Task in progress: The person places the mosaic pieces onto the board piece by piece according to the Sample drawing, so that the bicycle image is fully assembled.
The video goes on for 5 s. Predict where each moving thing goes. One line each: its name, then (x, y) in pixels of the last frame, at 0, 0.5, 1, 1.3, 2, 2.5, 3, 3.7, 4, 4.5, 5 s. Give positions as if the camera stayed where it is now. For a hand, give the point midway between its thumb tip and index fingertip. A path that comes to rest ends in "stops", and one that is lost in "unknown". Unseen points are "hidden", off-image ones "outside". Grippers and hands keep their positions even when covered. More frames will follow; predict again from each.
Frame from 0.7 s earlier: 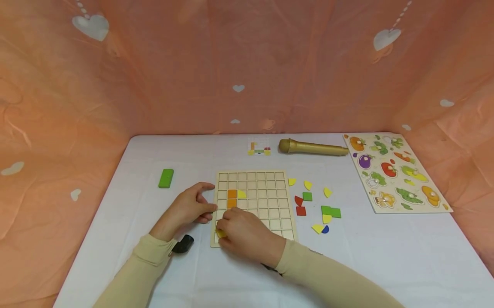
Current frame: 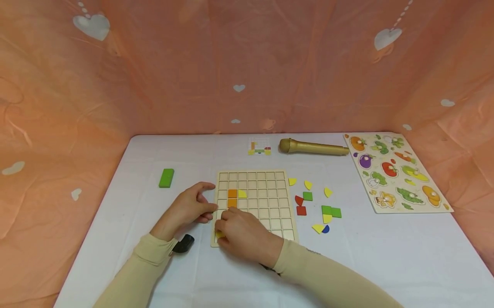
yellow quarter-circle mosaic piece: (327, 219) (327, 219) (327, 219) (327, 219) (327, 219) (327, 219) (327, 218) (321, 215) (301, 215) (245, 229) (231, 234)
right hand: (219, 236) (220, 237) (224, 236) (246, 225) (320, 224) (326, 223) (324, 221) (316, 219) (296, 217) (241, 231) (230, 236)

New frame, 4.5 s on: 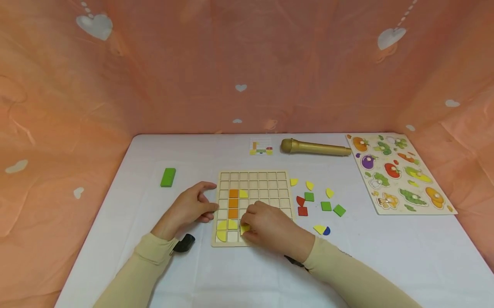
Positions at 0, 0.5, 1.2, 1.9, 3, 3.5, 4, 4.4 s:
yellow quarter-circle mosaic piece: (245, 229) (231, 234) stops
green square mosaic piece: (340, 210) (340, 210) (340, 210) (340, 210) (341, 210) (340, 210) (340, 207) (305, 204)
right hand: (242, 231) (231, 236) (231, 235) (250, 229) (337, 212) (336, 213) (334, 210) (302, 206)

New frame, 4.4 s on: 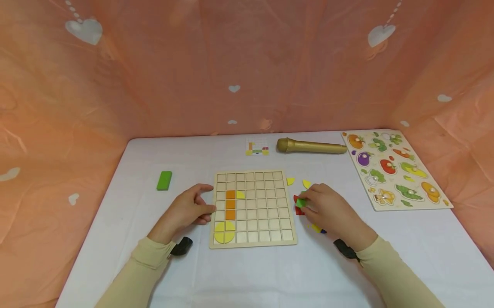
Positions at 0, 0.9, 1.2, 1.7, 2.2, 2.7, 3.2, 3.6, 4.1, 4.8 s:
green square mosaic piece: (301, 203) (242, 224) stops
right hand: (298, 205) (239, 226) (239, 227) (239, 227) (238, 227) (239, 227) (246, 222) (284, 210) (319, 206) (321, 207)

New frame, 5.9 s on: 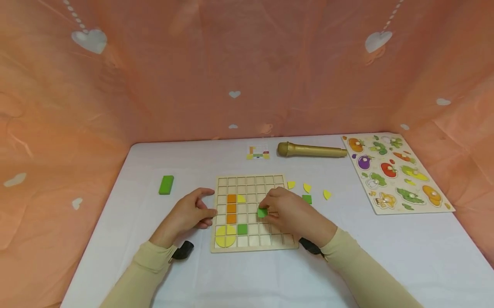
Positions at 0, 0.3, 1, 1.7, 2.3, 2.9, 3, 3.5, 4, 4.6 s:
green square mosaic piece: (262, 213) (254, 224) (253, 228) stops
green square mosaic piece: (307, 198) (307, 198) (307, 198) (307, 198) (307, 198) (306, 198) (306, 198) (306, 198) (300, 200) (269, 224)
right hand: (261, 216) (253, 226) (252, 228) (252, 228) (293, 202) (303, 200) (304, 200) (304, 200) (296, 202) (268, 225)

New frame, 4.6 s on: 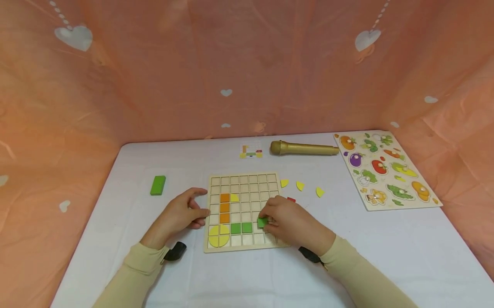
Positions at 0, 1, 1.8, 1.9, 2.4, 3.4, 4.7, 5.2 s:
red quarter-circle mosaic piece: (291, 199) (291, 199) (291, 199) (291, 199) (291, 202) (292, 200) (273, 210) (270, 213)
right hand: (262, 224) (256, 229) (285, 200) (287, 199) (288, 201) (288, 201) (268, 215) (264, 218)

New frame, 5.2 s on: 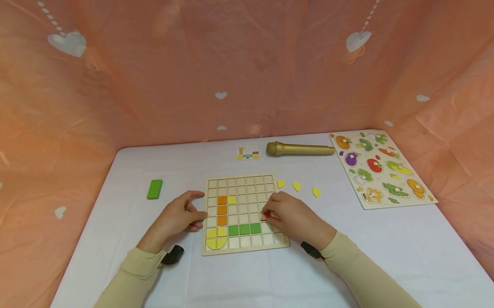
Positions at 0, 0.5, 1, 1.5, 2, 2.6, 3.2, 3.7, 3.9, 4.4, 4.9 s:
red square mosaic piece: (291, 212) (291, 212) (291, 212) (291, 212) (291, 212) (291, 212) (282, 211) (276, 213) stops
right hand: (262, 220) (262, 220) (262, 220) (263, 220) (284, 213) (287, 215) (277, 214) (272, 216) stops

